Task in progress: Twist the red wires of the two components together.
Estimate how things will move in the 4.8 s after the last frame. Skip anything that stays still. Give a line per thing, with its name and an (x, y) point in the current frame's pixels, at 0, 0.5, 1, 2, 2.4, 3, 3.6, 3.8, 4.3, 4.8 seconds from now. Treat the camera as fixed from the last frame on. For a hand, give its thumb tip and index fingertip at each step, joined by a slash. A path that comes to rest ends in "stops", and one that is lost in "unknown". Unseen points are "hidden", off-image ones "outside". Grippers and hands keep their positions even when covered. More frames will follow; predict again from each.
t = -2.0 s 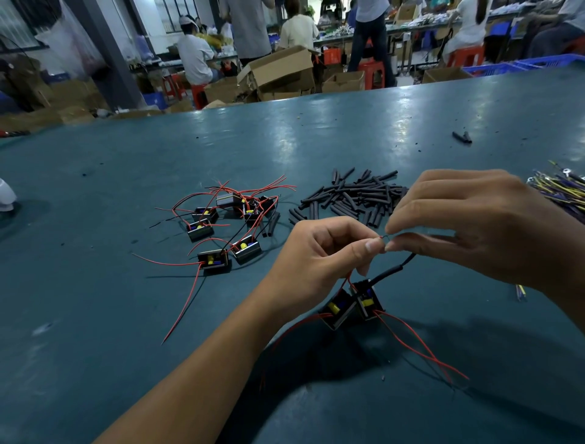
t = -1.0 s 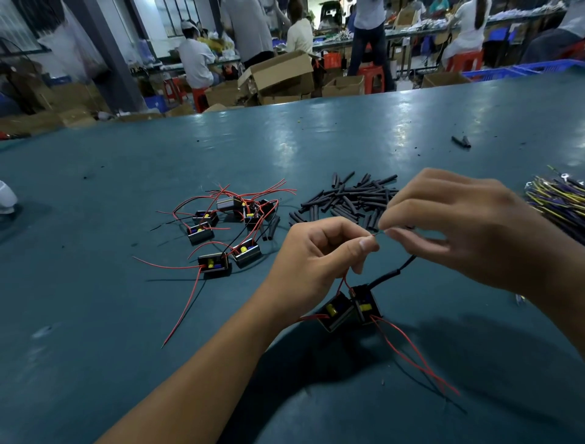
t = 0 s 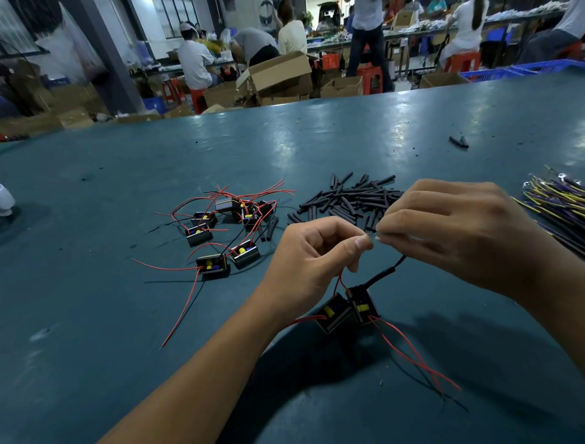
left hand: (362, 238)/(366, 247) (364, 239)/(367, 249) (363, 237)/(365, 247) (364, 240)/(366, 249) (357, 234)/(364, 245) (359, 237)/(366, 248) (364, 236)/(366, 246) (362, 240)/(361, 246) (344, 228)/(355, 237) (337, 230)/(349, 237)
right hand: (384, 227)/(388, 227) (381, 224)/(389, 235) (375, 237)/(375, 232) (367, 233)/(380, 248) (383, 231)/(377, 226) (381, 224)/(384, 231) (370, 230)/(382, 239) (372, 232)/(378, 243) (443, 223)/(417, 208) (434, 228)/(432, 222)

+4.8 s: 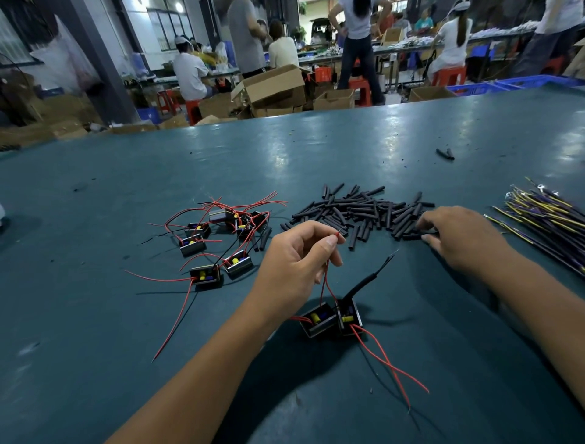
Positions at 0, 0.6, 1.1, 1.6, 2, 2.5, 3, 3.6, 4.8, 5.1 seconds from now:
joined pair of black components with red wires: (333, 318) (336, 318) (342, 311) (344, 311) (341, 311) (344, 307) (337, 310) (339, 309) (346, 312) (346, 312)
black heat shrink tube: hidden (415, 178) (375, 210) (371, 214) (360, 230) (346, 255) (339, 267) (341, 285) (335, 274) (335, 274)
left hand: (328, 237)/(340, 244) (333, 240)/(341, 244) (340, 238)/(346, 243) (345, 237)/(349, 240) (327, 258)/(343, 235) (338, 244)/(338, 242) (349, 253)/(343, 253) (358, 273)/(345, 270) (330, 253)/(322, 255) (328, 243)/(320, 245)
right hand: (422, 235)/(420, 229) (407, 181)/(414, 178) (367, 212)/(381, 207) (363, 217)/(376, 214) (352, 237)/(361, 229) (343, 261)/(341, 258) (349, 259)/(347, 260) (364, 226)/(371, 237) (391, 227)/(391, 243) (407, 220)/(419, 235)

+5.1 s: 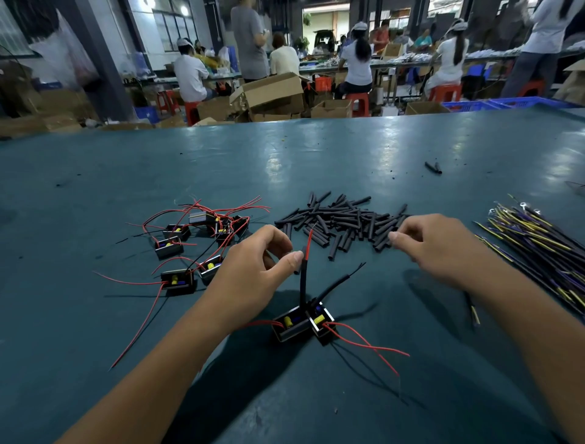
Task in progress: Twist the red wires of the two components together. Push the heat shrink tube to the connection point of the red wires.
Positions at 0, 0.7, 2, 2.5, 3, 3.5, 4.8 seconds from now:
joined pair of black components with red wires: (306, 322) (306, 322) (306, 322) (325, 324) (326, 311) (313, 313) (313, 313)
black heat shrink tube: (303, 282) (303, 282) (303, 282) (304, 269) (299, 265) (305, 291) (305, 291)
black cable with yellow and purple wires: hidden hidden (414, 227) (394, 234) (392, 241) (368, 265) (363, 268)
left hand: (301, 252)/(293, 254) (293, 248)/(287, 259) (286, 238)/(290, 249) (345, 338)/(331, 314) (329, 326)/(326, 312) (322, 255)/(320, 252) (313, 258)/(315, 262)
right hand: (386, 232)/(397, 248) (490, 249)/(523, 256) (408, 212)/(411, 226) (398, 222)/(391, 229) (394, 226)/(385, 232) (372, 272)/(375, 272) (377, 272)/(370, 277)

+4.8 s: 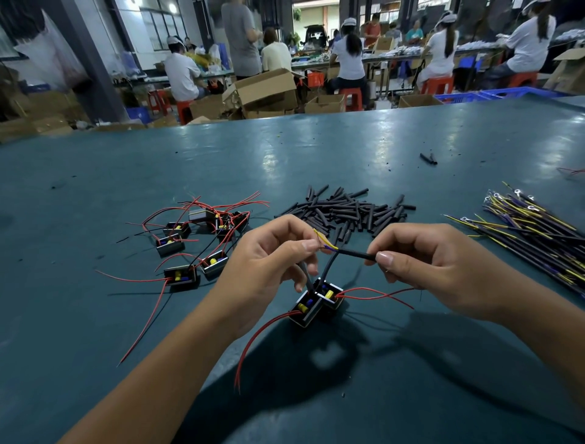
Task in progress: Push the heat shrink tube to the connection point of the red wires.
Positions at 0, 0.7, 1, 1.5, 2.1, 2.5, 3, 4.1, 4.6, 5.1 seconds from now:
joined pair of black components with red wires: (316, 301) (316, 301) (316, 301) (316, 301) (329, 298) (330, 297) (334, 296) hidden (334, 308) (331, 292)
black cable with yellow and purple wires: (364, 255) (368, 249) (368, 249) (370, 247) (380, 273) (360, 253) (371, 248) (390, 249) (386, 268) (392, 251)
left hand: (315, 247)/(318, 252) (320, 245)/(324, 241) (324, 247)/(322, 254) (323, 251)/(321, 259) (346, 266)/(338, 268) (341, 252)/(337, 256) (347, 258)/(347, 268) (346, 259)/(347, 257) (347, 279)/(347, 295) (346, 260)/(345, 253)
right hand: (378, 259)/(370, 264) (383, 254)/(374, 259) (383, 252)/(374, 256) (385, 252)/(377, 251) (362, 281)/(364, 267) (356, 260)/(361, 270) (353, 255)/(363, 267) (364, 258)/(370, 271) (354, 277)/(358, 283) (362, 258)/(369, 270)

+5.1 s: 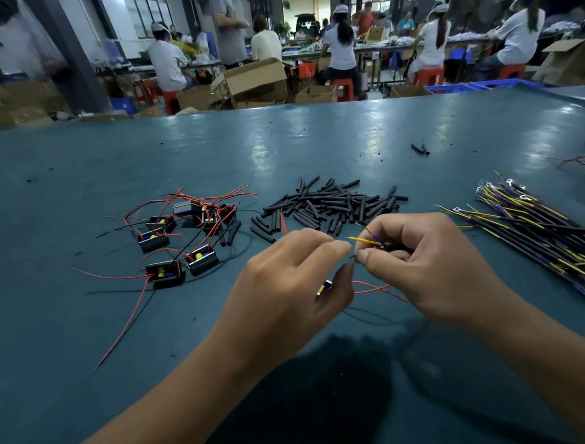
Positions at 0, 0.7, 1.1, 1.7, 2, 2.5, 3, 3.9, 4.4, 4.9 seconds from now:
joined pair of black components with red wires: (324, 289) (323, 291) (323, 291) (333, 303) (326, 298) (330, 304) (334, 309) (320, 289) (325, 288) (329, 288)
black cable with yellow and purple wires: (388, 245) (386, 261) (394, 244) (390, 251) (389, 248) (387, 244) (388, 257) (407, 241) (391, 239) (390, 249)
left hand: (340, 256)/(339, 248) (338, 277)/(350, 288) (347, 259)/(355, 251) (348, 267)/(350, 271) (345, 264)/(346, 272) (346, 256)/(347, 255) (347, 273)/(350, 279) (343, 255)/(354, 244) (350, 256)/(353, 251) (347, 264)/(352, 266)
right hand: (356, 253)/(364, 265) (352, 271)/(355, 279) (362, 250)/(375, 267) (359, 260)/(369, 270) (360, 260)/(368, 268) (367, 261)/(374, 271) (361, 271)/(367, 279) (371, 254)/(378, 262) (380, 265)/(379, 272) (366, 268)/(375, 277)

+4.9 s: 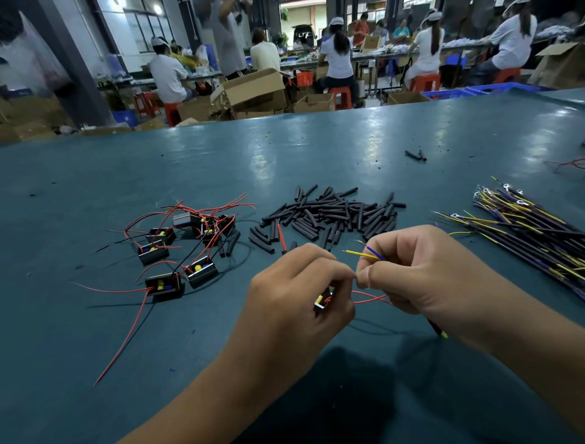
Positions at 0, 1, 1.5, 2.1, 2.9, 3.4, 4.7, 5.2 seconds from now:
joined pair of black components with red wires: (323, 300) (323, 308) (318, 300) (312, 292) (318, 300) (318, 300) (302, 310) (304, 308)
black cable with yellow and purple wires: (382, 260) (381, 257) (375, 266) (382, 267) (381, 258) (377, 264) (371, 261) (375, 244)
left hand: (340, 276)/(345, 277) (347, 279)/(351, 268) (348, 271)/(344, 277) (340, 281)/(344, 288) (348, 279)/(344, 265) (343, 285)/(346, 288) (306, 264)/(314, 271) (277, 245)/(270, 249)
right hand: (358, 280)/(368, 288) (364, 280)/(372, 286) (362, 291)/(373, 291) (354, 280)/(362, 288) (360, 286)/(376, 291) (355, 287)/(368, 294) (356, 260)/(360, 251) (374, 250)/(363, 244)

